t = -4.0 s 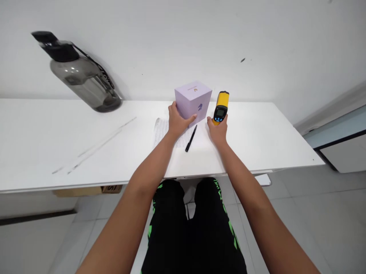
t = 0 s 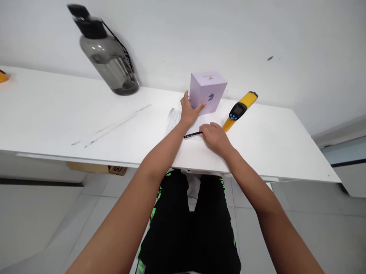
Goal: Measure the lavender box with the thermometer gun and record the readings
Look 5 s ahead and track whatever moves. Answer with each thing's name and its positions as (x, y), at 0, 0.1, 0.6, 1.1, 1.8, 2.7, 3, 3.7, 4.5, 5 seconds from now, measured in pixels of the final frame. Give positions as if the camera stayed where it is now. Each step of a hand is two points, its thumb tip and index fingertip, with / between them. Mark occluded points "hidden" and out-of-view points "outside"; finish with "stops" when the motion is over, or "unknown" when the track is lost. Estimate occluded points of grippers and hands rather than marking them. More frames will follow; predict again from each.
black pen: (194, 134) (195, 130) (223, 139) (219, 130) (220, 129) (221, 129) (222, 130) (222, 136) (193, 136) (194, 136)
left hand: (205, 101)/(188, 88) (202, 99)/(186, 90) (196, 101)/(190, 93) (192, 103)/(190, 97) (194, 100)/(190, 96) (198, 103)/(191, 95) (197, 102)/(191, 95) (198, 102)/(191, 95) (192, 92)/(187, 90) (196, 94)/(182, 90)
right hand: (201, 132)/(196, 132) (200, 132)/(197, 132) (213, 129)/(210, 131) (201, 124)/(207, 136) (203, 125)/(210, 136) (203, 123)/(209, 136) (204, 123)/(208, 135) (206, 121)/(206, 129) (202, 129)/(201, 125) (221, 118)/(247, 106)

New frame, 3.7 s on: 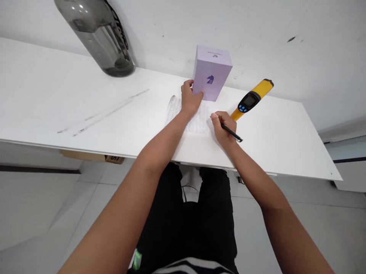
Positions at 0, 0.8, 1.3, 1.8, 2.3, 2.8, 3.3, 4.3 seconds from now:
lavender box: (211, 73) (212, 78) (209, 78) (210, 77) (210, 79) (217, 80) (210, 80) (215, 84)
yellow thermometer gun: (251, 100) (251, 100) (251, 100) (236, 101) (233, 103) (235, 101) (240, 98) (236, 101)
black pen: (228, 130) (195, 128) stops
left hand: (201, 90)/(195, 82) (197, 77)/(190, 75) (201, 81)/(185, 75) (209, 92)/(187, 73) (209, 98)/(192, 76) (213, 105)/(191, 75) (211, 101)/(201, 88) (212, 104)/(205, 90)
right hand: (211, 112)/(210, 120) (206, 121)/(204, 117) (227, 110)/(258, 97) (219, 108)/(220, 107) (219, 107)/(220, 110) (225, 104)/(221, 105) (232, 99)/(223, 102) (222, 109)/(226, 111)

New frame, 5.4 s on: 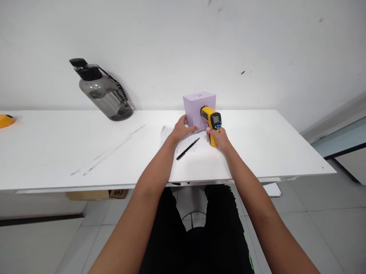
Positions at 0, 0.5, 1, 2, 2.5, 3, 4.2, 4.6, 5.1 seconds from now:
yellow thermometer gun: (212, 121) (212, 121) (212, 121) (212, 120) (238, 115) stops
right hand: (203, 127)/(208, 128) (203, 126)/(205, 126) (202, 126)/(207, 128) (205, 122)/(209, 125) (225, 119)/(233, 118) (223, 119)/(233, 116) (223, 122)/(239, 117) (221, 120)/(241, 108) (203, 140)/(199, 135)

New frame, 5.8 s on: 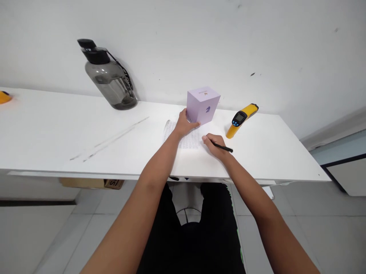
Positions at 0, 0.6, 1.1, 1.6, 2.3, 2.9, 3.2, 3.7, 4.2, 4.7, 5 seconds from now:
black pen: (220, 146) (215, 139) (215, 139) (216, 139) (216, 138) (217, 138) (217, 139) (220, 138) (210, 140) (199, 139) (199, 139)
right hand: (200, 135)/(203, 143) (198, 137)/(203, 146) (199, 138)/(202, 146) (199, 138)/(202, 146) (199, 138)/(202, 146) (200, 138)/(203, 147) (200, 137)/(205, 146) (200, 134)/(204, 144) (207, 131)/(207, 128) (208, 133)/(209, 124) (220, 126)/(236, 115)

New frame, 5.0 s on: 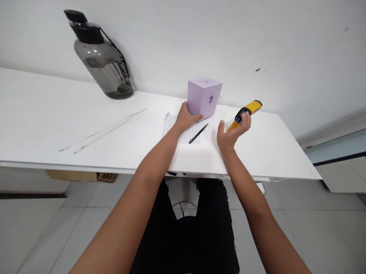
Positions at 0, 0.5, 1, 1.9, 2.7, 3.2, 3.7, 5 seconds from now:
lavender box: (204, 98) (202, 99) (203, 99) (207, 102) (209, 102) (210, 102) (211, 102) (208, 102)
yellow thermometer gun: (245, 113) (235, 114) (230, 115) (224, 115) (224, 115) (224, 115) (224, 115) (233, 117)
left hand: (203, 117)/(191, 102) (202, 117)/(191, 102) (202, 116)/(191, 102) (205, 120)/(196, 105) (206, 120)/(198, 106) (207, 121)/(199, 105) (207, 121)/(200, 105) (205, 122)/(195, 104)
right hand: (222, 122)/(239, 111) (231, 119)/(240, 116) (220, 118)/(225, 117) (213, 118)/(218, 115) (213, 118)/(217, 117) (213, 119)/(220, 115) (213, 118)/(220, 111) (227, 121)/(234, 109)

